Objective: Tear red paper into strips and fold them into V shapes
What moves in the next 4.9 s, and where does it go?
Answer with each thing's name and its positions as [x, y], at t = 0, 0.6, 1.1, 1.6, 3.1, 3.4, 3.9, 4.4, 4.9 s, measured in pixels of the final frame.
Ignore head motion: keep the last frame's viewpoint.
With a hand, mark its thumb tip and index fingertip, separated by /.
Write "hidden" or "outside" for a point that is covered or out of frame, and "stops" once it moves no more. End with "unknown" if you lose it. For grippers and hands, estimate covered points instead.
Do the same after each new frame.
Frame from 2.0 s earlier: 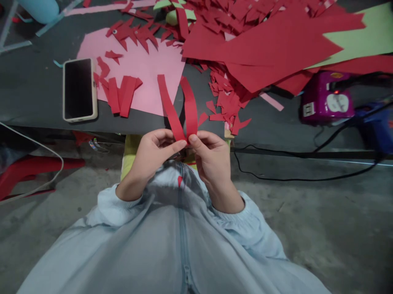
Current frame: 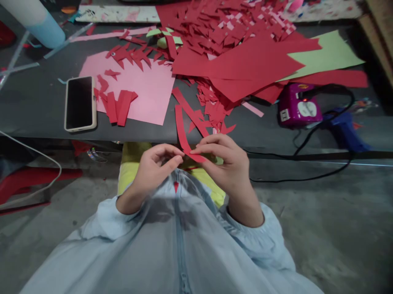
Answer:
red paper strip: [183, 140] [213, 133] [185, 149] [183, 150] [181, 147] [180, 146] [179, 150] [177, 153] [175, 146]
left hand: [183, 158]/[183, 158] [194, 160]/[197, 167] [190, 144]/[189, 157] [191, 145]/[191, 154] [176, 147]/[185, 139] [172, 143]/[167, 122] [178, 143]/[174, 154] [176, 140]/[171, 149] [173, 134]/[169, 144]
right hand: [195, 154]/[190, 156] [225, 128]/[227, 132] [190, 154]/[183, 155] [188, 156]/[182, 156] [181, 149]/[186, 151] [183, 147]/[191, 144] [180, 149]/[182, 144] [176, 152]/[178, 154] [177, 158]/[178, 154]

